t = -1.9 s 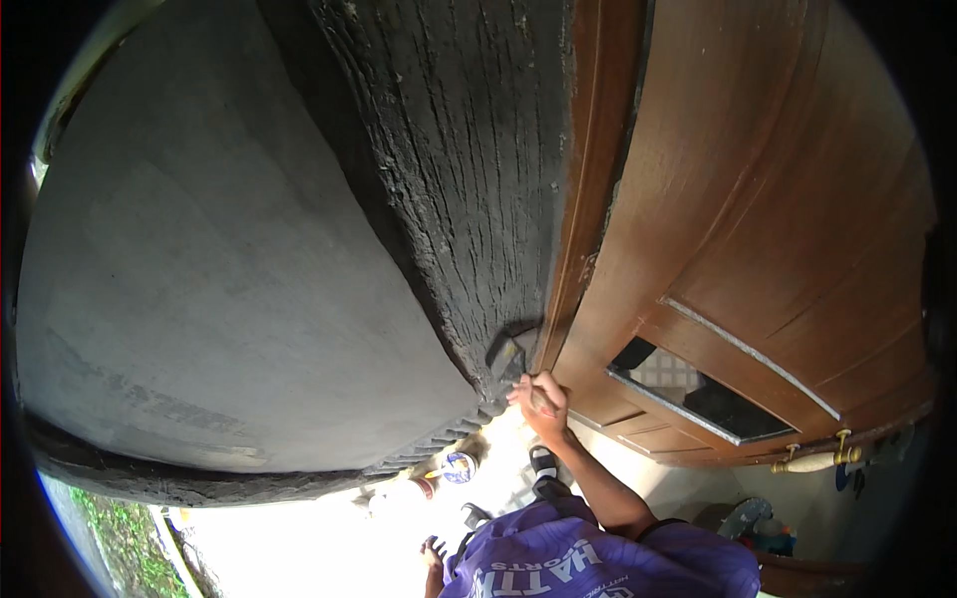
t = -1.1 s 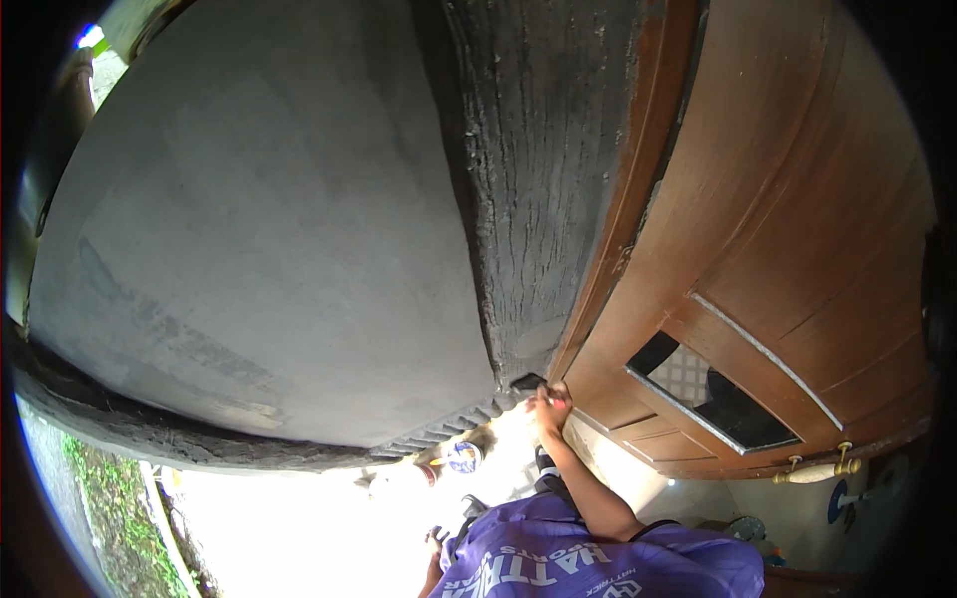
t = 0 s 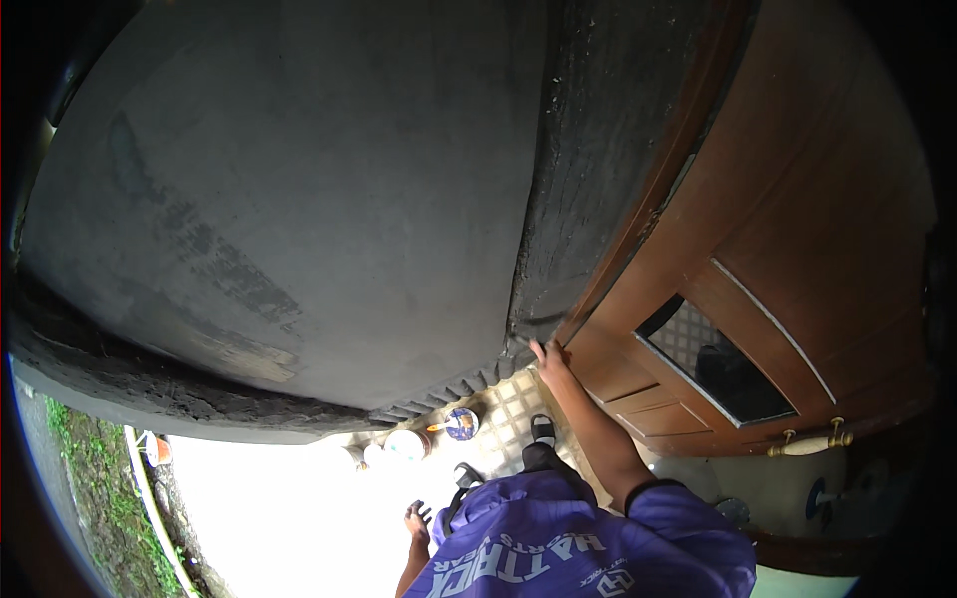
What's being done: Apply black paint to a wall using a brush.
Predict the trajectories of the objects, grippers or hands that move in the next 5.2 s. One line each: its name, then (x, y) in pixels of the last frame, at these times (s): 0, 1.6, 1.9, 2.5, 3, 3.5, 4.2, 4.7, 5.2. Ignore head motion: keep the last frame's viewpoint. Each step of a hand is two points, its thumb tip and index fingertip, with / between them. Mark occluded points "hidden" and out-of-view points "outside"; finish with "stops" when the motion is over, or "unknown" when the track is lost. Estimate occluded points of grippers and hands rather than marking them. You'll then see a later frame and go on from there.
black-coated paintbrush with red-tipped handle: (537, 342) (532, 296) (554, 352) (593, 46) (544, 466) (583, 596) outside outside outside
left hand: (415, 502)/(417, 500) (453, 530)/(453, 525) (463, 542)/(465, 538) (397, 481)/(398, 479) (409, 552)/(413, 548) (389, 558)/(389, 554) (451, 584)/(455, 582) outside outside
right hand: (556, 338)/(552, 340) (533, 313)/(537, 315) (556, 356)/(561, 358) (626, 60)/(620, 76) (551, 461)/(558, 457) (592, 594)/(593, 596) outside outside outside

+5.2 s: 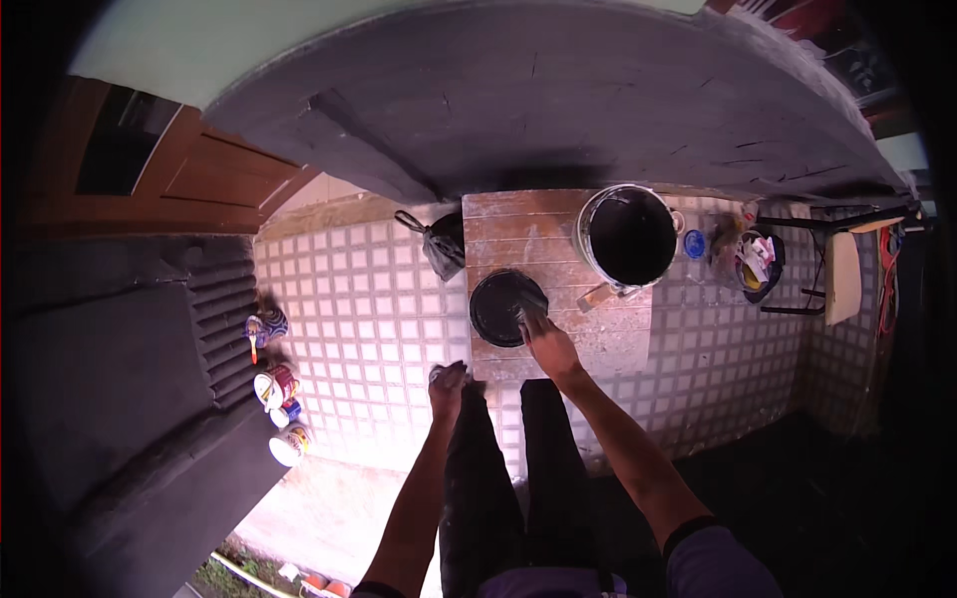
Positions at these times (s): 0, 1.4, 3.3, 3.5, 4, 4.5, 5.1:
black-coated paintbrush with red-tipped handle: (535, 315) (502, 323) hidden (337, 312) (219, 301) (205, 282) (201, 310)
left hand: (464, 371)/(464, 363) (479, 335)/(478, 334) (330, 495)/(335, 490) (299, 463)/(295, 459) (263, 421)/(253, 415) (268, 421)/(261, 412) (267, 419)/(260, 411)
right hand: (524, 330)/(529, 319) (510, 341)/(508, 327) (403, 353)/(403, 356) (340, 312)/(348, 309) (221, 301)/(230, 304) (207, 288)/(211, 286) (203, 312)/(211, 314)

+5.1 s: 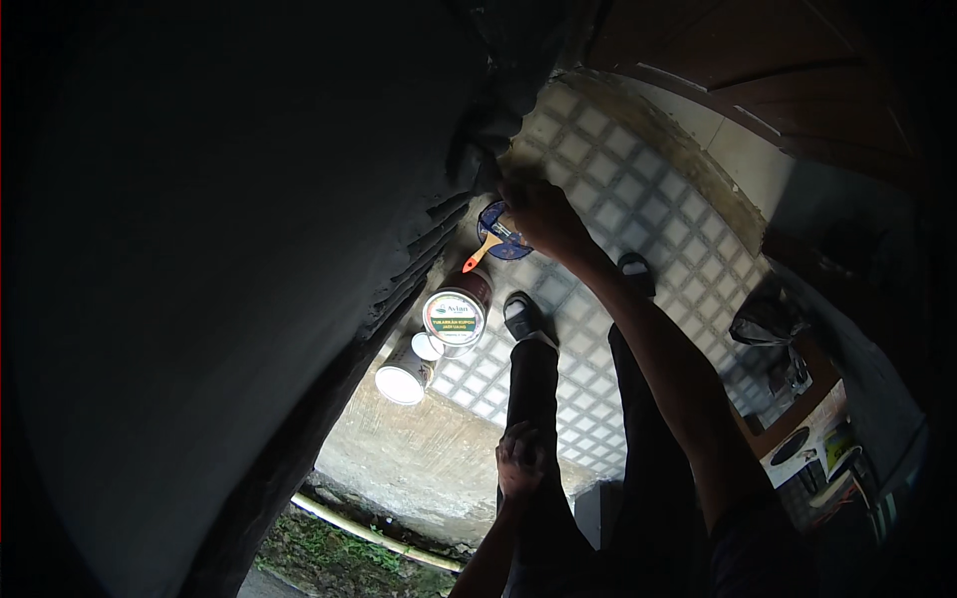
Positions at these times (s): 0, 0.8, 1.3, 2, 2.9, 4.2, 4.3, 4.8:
black-coated paintbrush with red-tipped handle: (489, 164) (528, 119) (507, 110) (533, 127) (491, 92) (498, 91) (505, 88) (493, 108)
left hand: (541, 447)/(535, 432) (540, 438)/(535, 423) (537, 435)/(533, 419) (540, 433)/(538, 420) (536, 428)/(530, 415) stops
right hand: (509, 185)/(517, 196) (535, 118)/(527, 157) (517, 122)/(526, 163) (536, 121)/(547, 156) (494, 88)/(493, 112) (513, 104)/(526, 132) (522, 121)/(530, 164) (508, 138)/(516, 179)

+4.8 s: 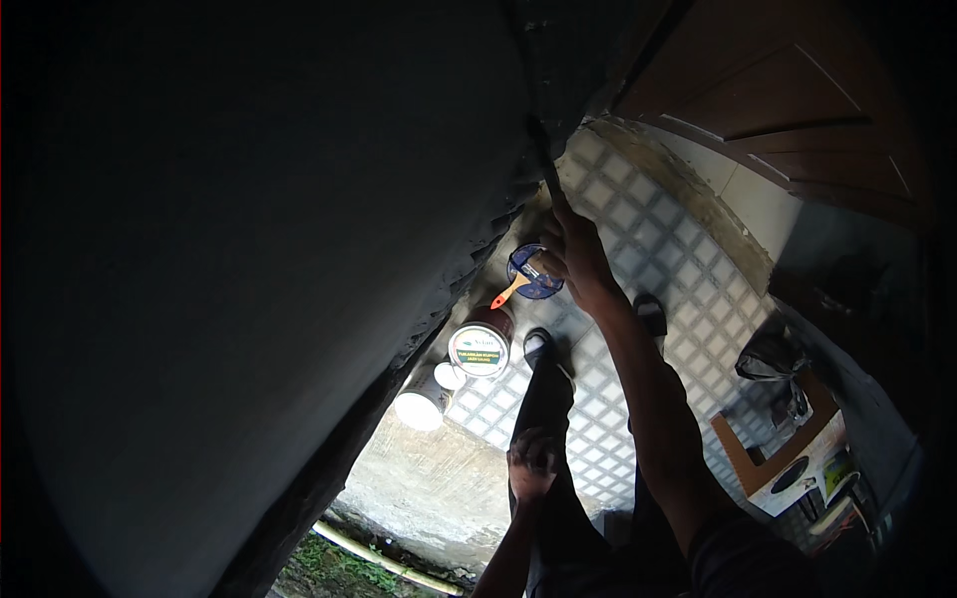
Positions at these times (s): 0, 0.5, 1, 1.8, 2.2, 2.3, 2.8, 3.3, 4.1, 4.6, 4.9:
black-coated paintbrush with red-tipped handle: (549, 169) (503, 257) (599, 138) (556, 168) (599, 262) (629, 303) (772, 442) (710, 537) outside outside (787, 573)
left hand: (554, 452)/(550, 441) (550, 449)/(548, 438) (562, 454)/(561, 443) (562, 461)/(559, 453) (573, 464)/(560, 447) (566, 470)/(552, 456) (594, 495)/(583, 479) (539, 509)/(542, 500) (700, 538)/(704, 528) unknown
right hand: (559, 197)/(565, 236) (513, 284)/(524, 283) (587, 173)/(586, 180) (557, 170)/(554, 194) (610, 286)/(616, 319) (625, 337)/(636, 361) (771, 445)/(783, 436) (705, 549)/(709, 542) outside outside (787, 579)/(783, 576)

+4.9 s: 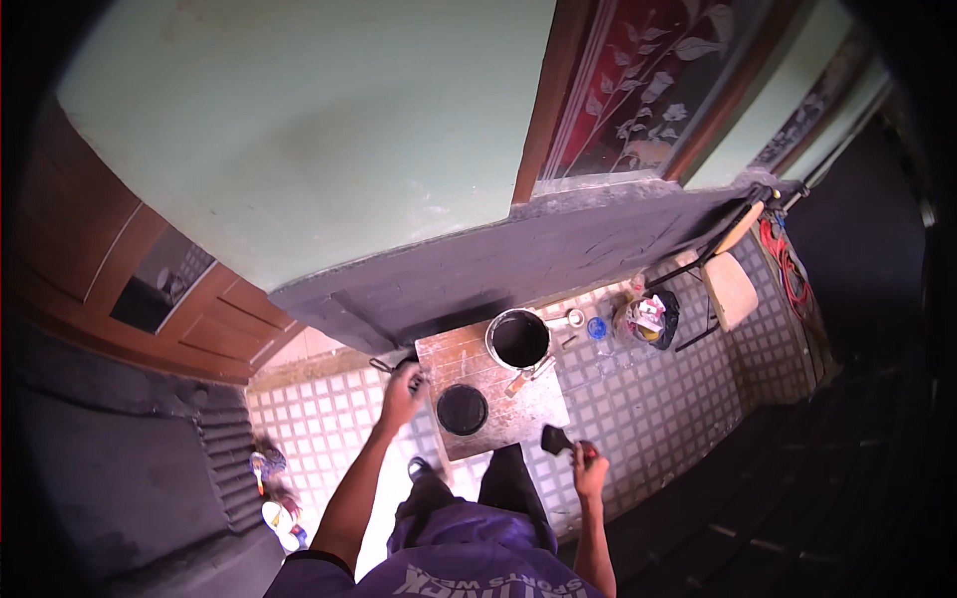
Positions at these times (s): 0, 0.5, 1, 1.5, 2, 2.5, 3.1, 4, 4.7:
black-coated paintbrush with red-tipped handle: (565, 444) (522, 343) (528, 354) (529, 345) (537, 331) (519, 333) (524, 339) (515, 328) (537, 333)
left hand: (425, 384)/(425, 372) (495, 475)/(487, 463) (476, 482)/(471, 477) (448, 492)/(435, 486) (461, 503)/(444, 497) (464, 504)/(447, 497) (468, 505)/(456, 500) stops
right hand: (577, 444)/(576, 448) (522, 339)/(525, 340) (529, 347)/(532, 348) (522, 332)/(526, 338) (530, 323)/(533, 325) (520, 323)/(527, 326) (520, 326)/(525, 325) (515, 322)/(521, 322) (526, 323)/(533, 330)

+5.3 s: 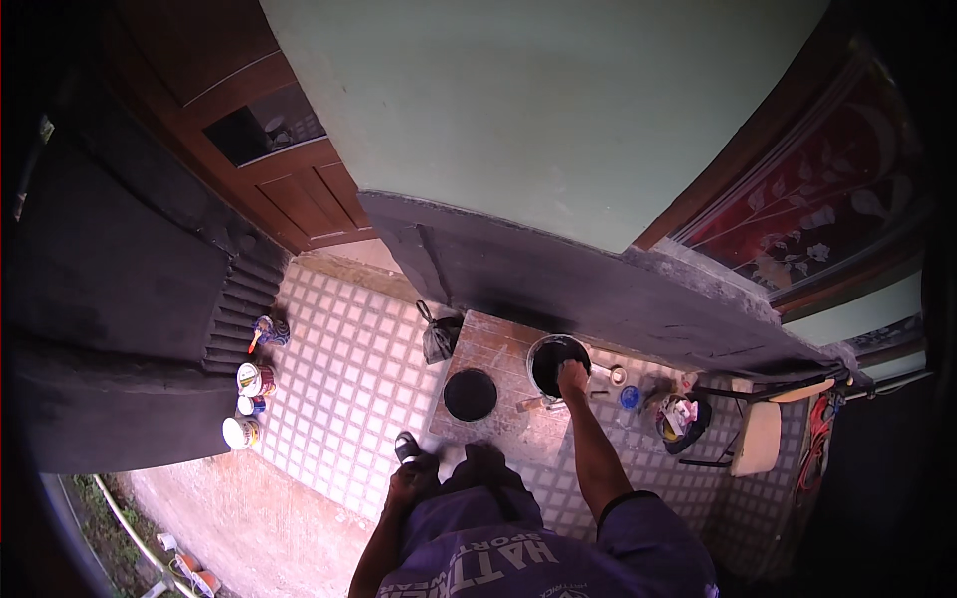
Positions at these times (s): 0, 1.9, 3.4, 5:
black-coated paintbrush with red-tipped handle: (565, 360) (563, 354) (539, 371) (226, 308)
left hand: (419, 475)/(417, 465) (424, 470)/(420, 461) (346, 464)/(344, 455) (248, 498)/(248, 497)
right hand: (558, 365)/(564, 366) (564, 353)/(566, 357) (562, 391)/(551, 381) (234, 298)/(235, 303)

